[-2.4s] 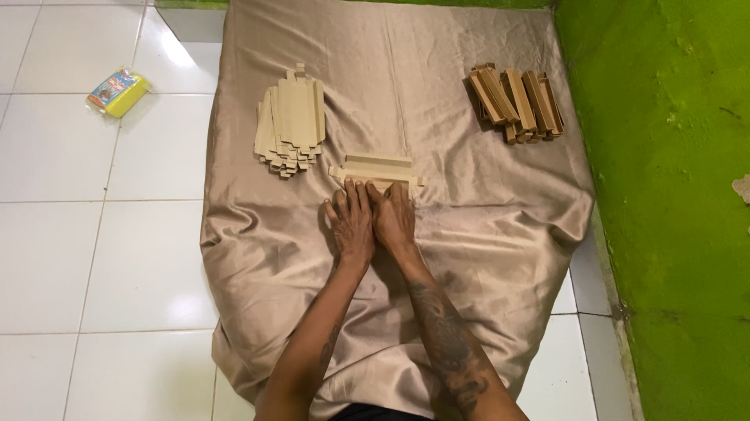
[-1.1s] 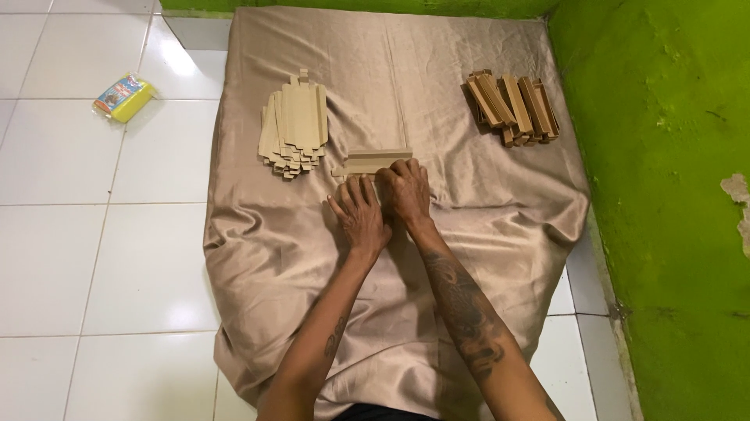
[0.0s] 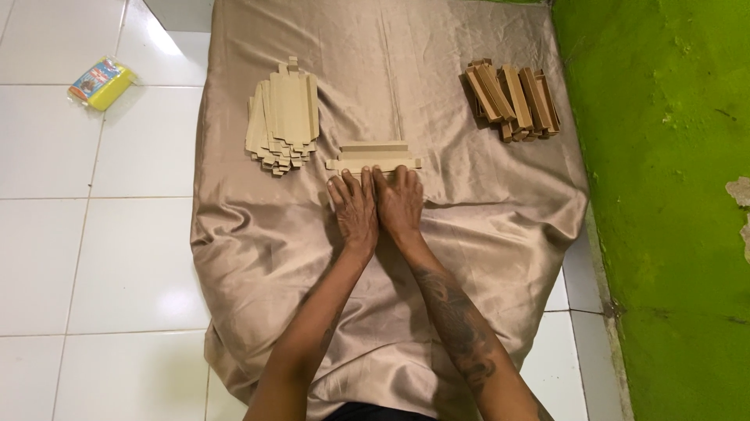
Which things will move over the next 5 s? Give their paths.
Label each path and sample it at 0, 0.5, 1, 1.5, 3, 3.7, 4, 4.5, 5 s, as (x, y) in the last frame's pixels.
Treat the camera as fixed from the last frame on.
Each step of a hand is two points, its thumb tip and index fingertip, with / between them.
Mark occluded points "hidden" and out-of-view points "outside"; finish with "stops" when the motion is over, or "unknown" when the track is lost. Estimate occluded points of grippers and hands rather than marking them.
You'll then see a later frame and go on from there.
beige cardboard box blank: (374, 159) (371, 160) (371, 156) (387, 151) (378, 165) stops
left hand: (365, 199)/(364, 170) (367, 196)/(362, 172) (375, 205)/(362, 175) (392, 201)/(366, 177) (362, 168)/(356, 155) (367, 193)/(365, 173) (378, 200)/(357, 174) (393, 201)/(351, 177) (369, 188)/(359, 163)
right hand: (379, 189)/(374, 169) (400, 194)/(401, 174) (394, 175)/(401, 164) (395, 171)/(400, 170) (402, 168)/(400, 160) (378, 189)/(372, 169) (392, 192)/(391, 172) (403, 197)/(402, 174) (392, 180)/(392, 153)

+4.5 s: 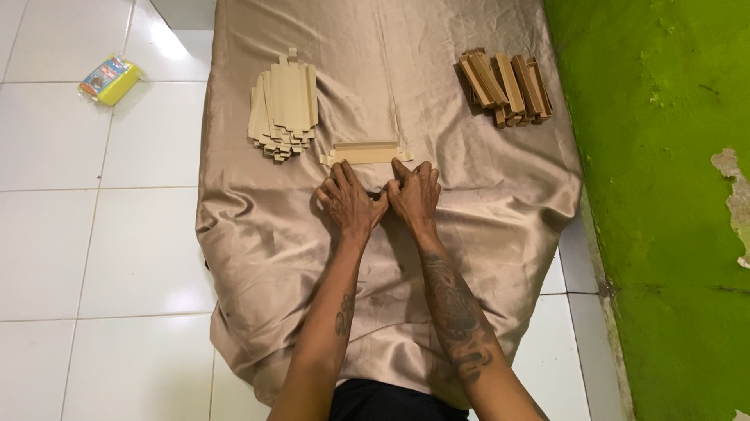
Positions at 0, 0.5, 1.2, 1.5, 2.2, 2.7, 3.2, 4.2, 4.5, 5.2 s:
left hand: (385, 188)/(343, 165) (362, 176)/(351, 151) (369, 181)/(362, 167) (366, 198)/(360, 164) (383, 194)/(347, 161) (382, 197)/(344, 164) (371, 193)/(358, 153) (364, 185)/(356, 156) (359, 188)/(361, 156) (368, 173)/(359, 167)
right hand: (395, 184)/(395, 162) (384, 167)/(383, 140) (383, 162)/(382, 158) (376, 178)/(365, 164) (397, 182)/(390, 162) (395, 177)/(393, 165) (377, 163)/(376, 159) (383, 178)/(382, 156) (393, 183)/(395, 158) (371, 152)/(394, 141)

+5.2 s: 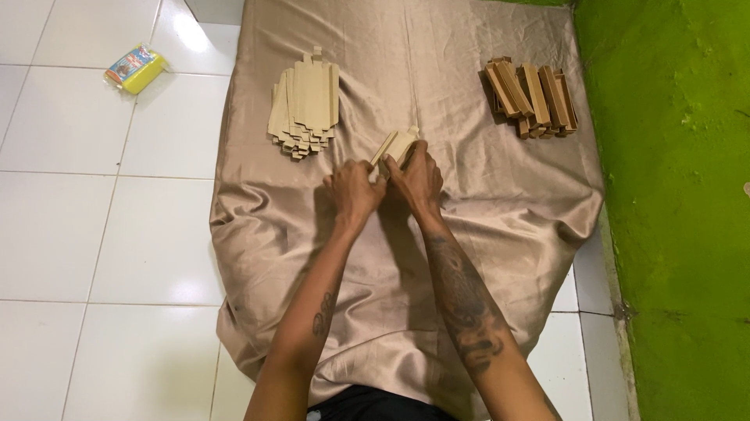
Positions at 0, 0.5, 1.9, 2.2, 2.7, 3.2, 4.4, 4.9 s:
beige cardboard box blank: (393, 152) (392, 181) (390, 179) (391, 180) (391, 178) (390, 181) (393, 160) (392, 161)
left hand: (381, 180)/(373, 173) (377, 167)/(372, 147) (374, 167)/(381, 153) (373, 169)/(379, 153) (375, 173)/(379, 154) (379, 169)/(378, 161) (377, 188)/(380, 184) (379, 189)/(381, 181)
right hand: (386, 159)/(410, 149) (408, 172)/(406, 146) (402, 160)/(397, 156) (404, 166)/(400, 159) (400, 170)/(400, 154) (394, 172)/(398, 166) (397, 197)/(396, 183) (397, 192)/(396, 179)

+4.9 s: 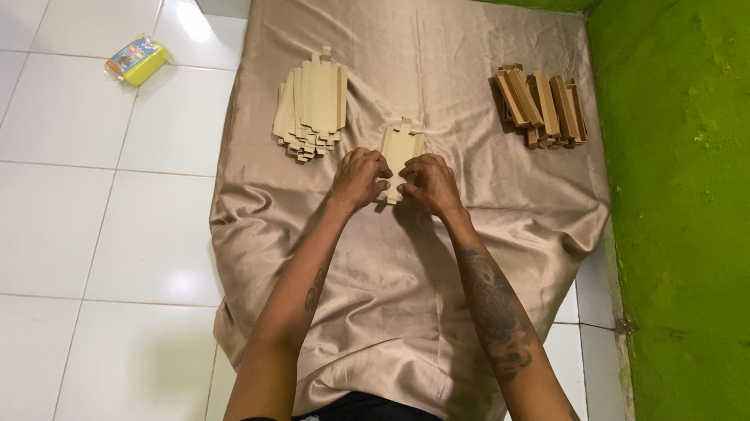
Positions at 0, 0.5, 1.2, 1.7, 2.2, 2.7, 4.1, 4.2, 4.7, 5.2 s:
left hand: (385, 185)/(387, 178) (387, 188)/(390, 176) (385, 195)/(386, 189) (386, 190)/(387, 181) (387, 188)/(390, 170) (392, 186)/(398, 163) (394, 191)/(396, 171) (393, 189)/(394, 172) (389, 186)/(394, 175) (393, 181)/(396, 161)
right hand: (402, 189)/(402, 176) (404, 189)/(401, 173) (403, 202)/(402, 188) (398, 186)/(405, 187) (397, 181)/(403, 173) (412, 138)/(419, 110) (406, 148)/(403, 149) (404, 146)/(403, 149) (398, 159)/(388, 143) (421, 146)/(423, 113)

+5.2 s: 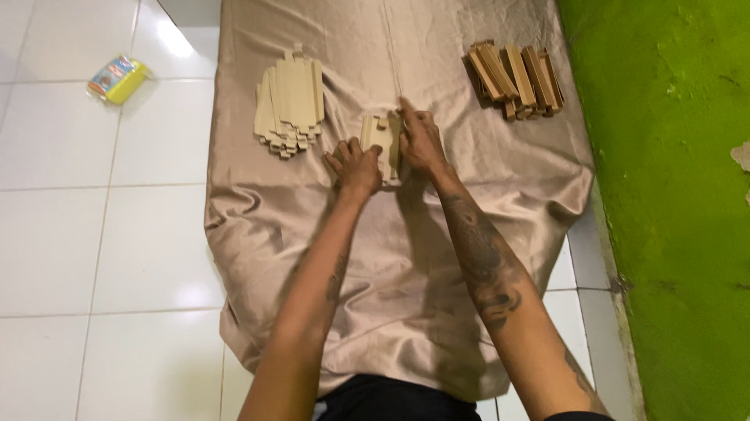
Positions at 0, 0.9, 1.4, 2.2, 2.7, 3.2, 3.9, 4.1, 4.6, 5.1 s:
beige cardboard box blank: (381, 147) (389, 173) (385, 162) (390, 155) (390, 152) (390, 157) (389, 158) (387, 160) (386, 152) (383, 153)
left hand: (379, 173)/(381, 153) (375, 182)/(353, 150) (346, 163)/(356, 159) (364, 180)/(364, 165) (358, 155)/(361, 150) (364, 170)/(365, 165) (363, 174)/(361, 175) (358, 173)/(358, 175) (374, 180)/(372, 171) (378, 192)/(369, 169)
right hand: (403, 136)/(402, 102) (403, 171)/(411, 146) (418, 157)/(413, 151) (421, 180)/(417, 164) (416, 159)/(417, 152) (413, 172)/(412, 162) (412, 174)/(412, 175) (408, 172)/(405, 169) (398, 178)/(388, 167) (408, 194)/(403, 167)

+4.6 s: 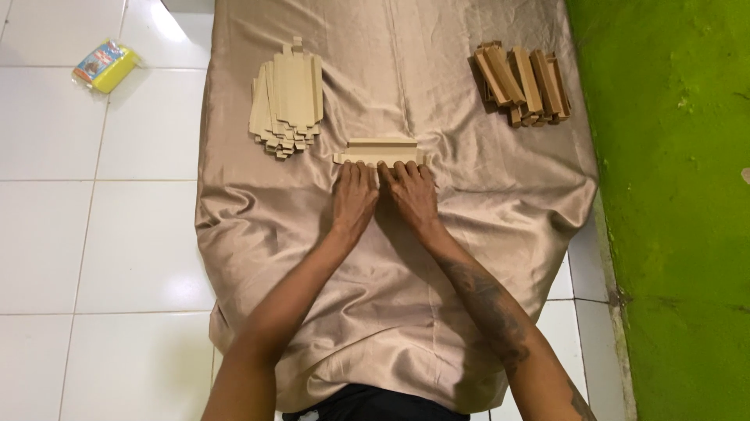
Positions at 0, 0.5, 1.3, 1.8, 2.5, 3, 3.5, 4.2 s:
beige cardboard box blank: (381, 153) (377, 154) (376, 161) (395, 162) (383, 175) (378, 163) (378, 157) (376, 156)
left hand: (368, 182)/(366, 172) (372, 194)/(363, 170) (383, 209)/(377, 169) (387, 206)/(384, 186) (361, 183)/(365, 171) (351, 171)/(357, 170) (373, 189)/(366, 165) (374, 191)/(379, 166)
right hand: (393, 179)/(383, 169) (403, 196)/(398, 168) (398, 172)/(407, 170) (384, 191)/(395, 182) (405, 176)/(404, 172) (397, 172)/(397, 172) (378, 183)/(372, 163) (403, 190)/(405, 167)

